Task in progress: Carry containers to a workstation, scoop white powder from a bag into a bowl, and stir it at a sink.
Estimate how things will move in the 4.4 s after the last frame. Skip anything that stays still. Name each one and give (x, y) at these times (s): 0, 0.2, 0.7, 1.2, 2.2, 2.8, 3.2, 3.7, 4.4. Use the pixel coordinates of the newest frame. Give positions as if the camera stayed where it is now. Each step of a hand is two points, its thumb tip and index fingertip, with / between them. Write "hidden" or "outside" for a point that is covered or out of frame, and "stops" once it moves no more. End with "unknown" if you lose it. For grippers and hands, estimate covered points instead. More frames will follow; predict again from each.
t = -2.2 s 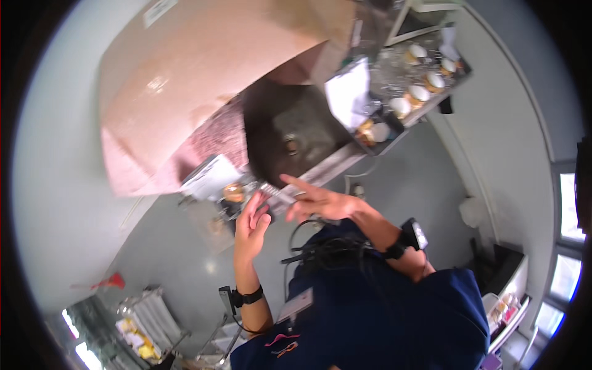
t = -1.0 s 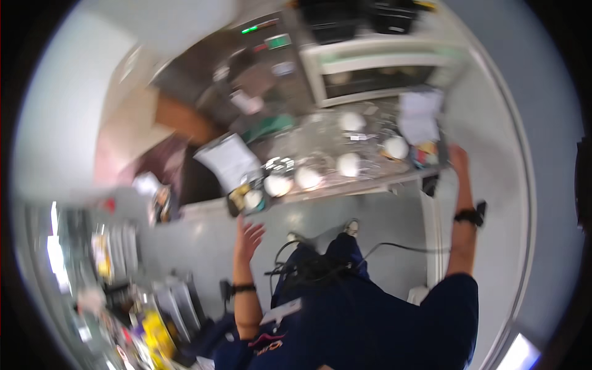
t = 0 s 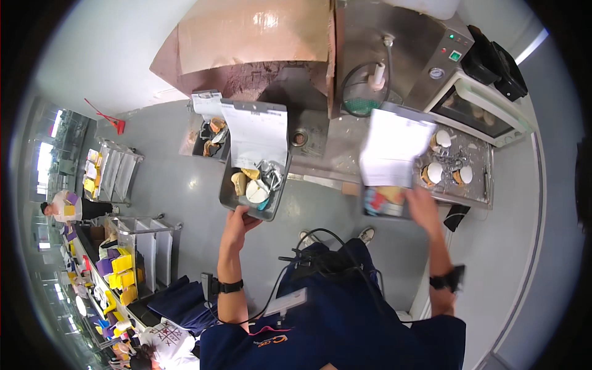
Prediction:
gray tray with dental casts, teal piece and paperwork: (253, 179) (267, 170) (325, 154) (335, 154) (226, 146) (152, 114) (130, 103) (126, 92) (101, 102)
gray tray with red impressions and paperwork: (388, 192) (330, 176) (353, 179) hidden hidden hidden hidden hidden hidden
gray tray with orange dental models and paperwork: (213, 135) (213, 135) (213, 135) (213, 135) (170, 168) (124, 154) (109, 151) (99, 131) (90, 133)
left hand: (245, 206)/(253, 202) (258, 193)/(265, 193) (320, 171)/(325, 175) (315, 173)/(323, 194) (176, 191)/(185, 191) (131, 162)/(136, 160) (114, 156)/(119, 154) (102, 133)/(106, 130) (93, 132)/(96, 131)
right hand: (409, 194)/(408, 196) (351, 172)/(354, 176) (361, 158)/(351, 168) (349, 173)/(355, 164) (239, 154)/(246, 149) (157, 112)/(161, 109) (134, 101)/(136, 99) (128, 91)/(131, 92) (103, 101)/(103, 101)

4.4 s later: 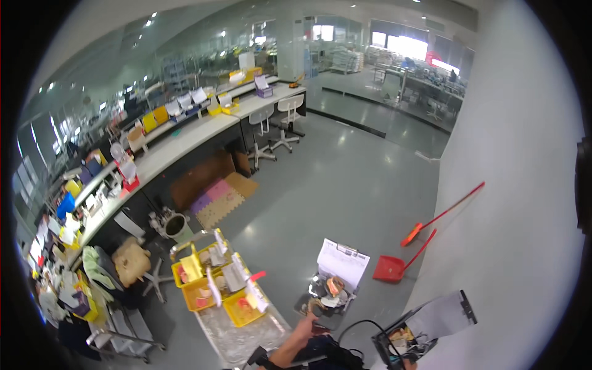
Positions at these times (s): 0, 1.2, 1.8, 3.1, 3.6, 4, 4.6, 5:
gray tray with dental casts, teal piece and paperwork: (409, 340) (420, 139) (425, 120) (402, 107) (411, 105) (412, 107) (410, 95) (398, 86)
gray tray with orange dental models and paperwork: (328, 293) (378, 123) (394, 107) (423, 112) (431, 111) (426, 116) (411, 101) (394, 85)
left hand: (315, 315)/(322, 316) (378, 132)/(378, 137) (394, 113)/(394, 117) (425, 112)/(422, 116) (434, 112)/(431, 114) (432, 118)/(430, 119) (414, 105)/(414, 107) (397, 89)/(397, 91)
right hand: (402, 357)/(401, 354) (425, 146)/(424, 146) (429, 123)/(428, 124) (404, 104)/(403, 105) (411, 101)/(409, 103) (413, 103)/(412, 105) (412, 95)/(411, 96) (402, 87)/(401, 89)

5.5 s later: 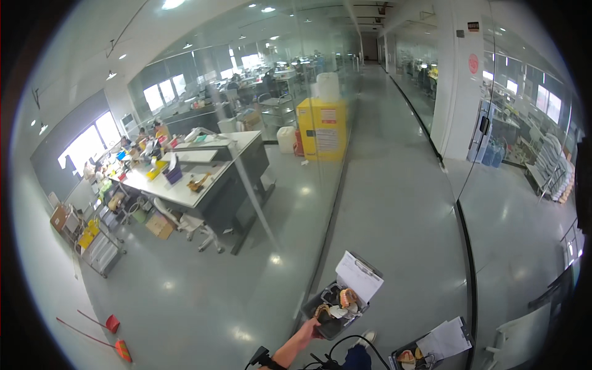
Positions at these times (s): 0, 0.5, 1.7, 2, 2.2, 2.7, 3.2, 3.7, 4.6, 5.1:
gray tray with dental casts, teal piece and paperwork: (416, 357) (448, 252) (446, 134) (438, 124) (432, 122) (431, 119) (437, 123) (436, 128) hidden hidden
gray tray with orange dental models and paperwork: (337, 304) (368, 205) (410, 125) (411, 120) (412, 119) (430, 123) (438, 128) (452, 130) (492, 154) (534, 184)
left hand: (319, 322)/(327, 322) (363, 218)/(366, 218) (414, 130)/(414, 132) (416, 124)/(416, 126) (419, 123)/(418, 124) (439, 125)/(434, 128) (446, 129)/(443, 131) (458, 130)/(454, 132) (495, 154)/(493, 153) (530, 177)/(528, 180)
right hand: outside (450, 268)/(450, 268) (452, 138)/(451, 139) (445, 128)/(444, 128) (439, 124)/(439, 124) (437, 118)/(436, 120) (442, 122)/(442, 124) (439, 125)/(438, 127) unknown

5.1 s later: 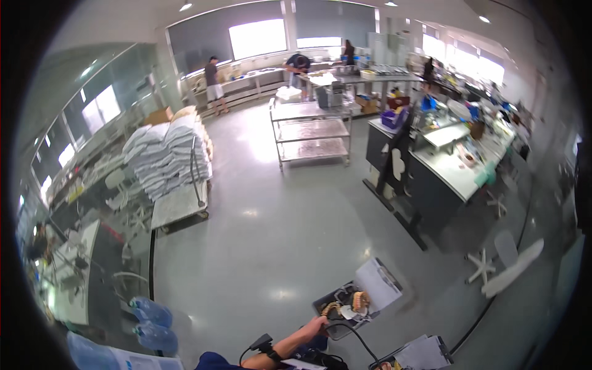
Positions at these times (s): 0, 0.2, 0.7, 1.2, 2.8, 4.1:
gray tray with dental casts, teal piece and paperwork: hidden hidden (370, 198) (346, 139) (395, 96) (417, 87)
gray tray with orange dental models and paperwork: (348, 303) (321, 249) (286, 168) (304, 109) (367, 77) (385, 75)
left hand: (327, 319)/(331, 322) (311, 277)/(317, 281) (280, 194)/(282, 194) (298, 127)/(301, 129) (364, 85)/(365, 87) (385, 82)/(386, 83)

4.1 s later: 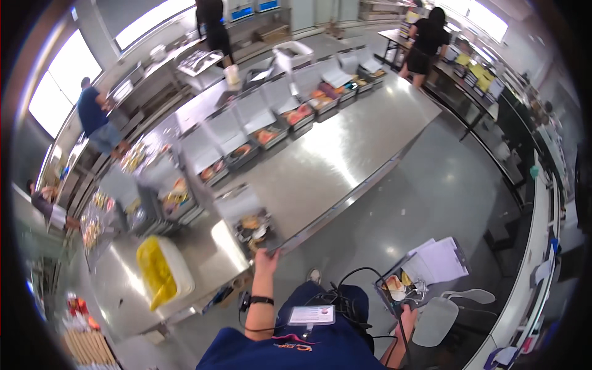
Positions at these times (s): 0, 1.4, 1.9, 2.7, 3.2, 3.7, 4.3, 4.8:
gray tray with dental casts, teal piece and paperwork: (407, 285) (415, 116) (378, 79) (404, 78) (377, 145) (305, 192) (276, 207) (276, 207)
left hand: (265, 247)/(268, 242) (383, 87)/(376, 80) (386, 91)/(378, 87) (403, 157)/(397, 161) (399, 220)/(392, 223) (354, 292)/(349, 295) (235, 335)/(237, 332) (187, 299)/(186, 300)
right hand: (405, 305)/(405, 303) (426, 110)/(425, 111) (390, 71)/(387, 70) (416, 71)/(414, 73) (393, 134)/(389, 134) (322, 186)/(321, 186) (255, 156)/(252, 159) (173, 261)/(175, 256)

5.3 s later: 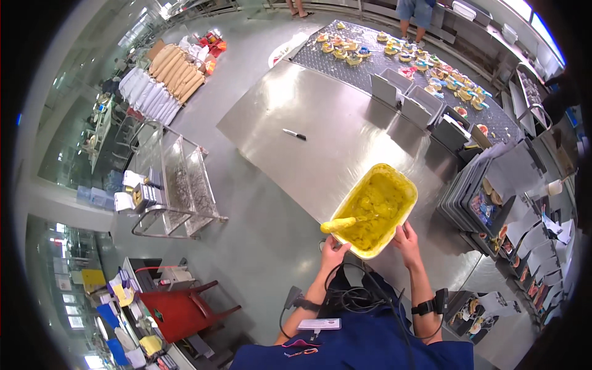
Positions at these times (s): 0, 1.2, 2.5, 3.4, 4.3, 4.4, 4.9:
gray tray with dental casts, teal piece and paperwork: (479, 324) (479, 324) (479, 324) (471, 308) (485, 226) (488, 228) (482, 224)
gray tray with orange dental models and paperwork: (464, 312) (464, 312) (464, 312) (459, 282) (466, 206) (468, 206) (464, 194)
white tub with yellow paste and scoop: (374, 210) (332, 175) stops
tall stack of gray trays: (476, 201) (476, 201) (398, 140) (407, 145) stops
left hand: (348, 243)/(342, 234) (341, 225)/(339, 233) (358, 141)/(362, 138) (383, 239)/(384, 237) (391, 249)/(390, 243) (419, 248)/(417, 236) (465, 222)/(460, 208)
right hand: (400, 226)/(398, 219) (486, 267)/(493, 270) (439, 216)/(453, 207) (457, 299)/(462, 299) (480, 231)/(487, 228) (483, 245)/(489, 242) (484, 250)/(487, 246)

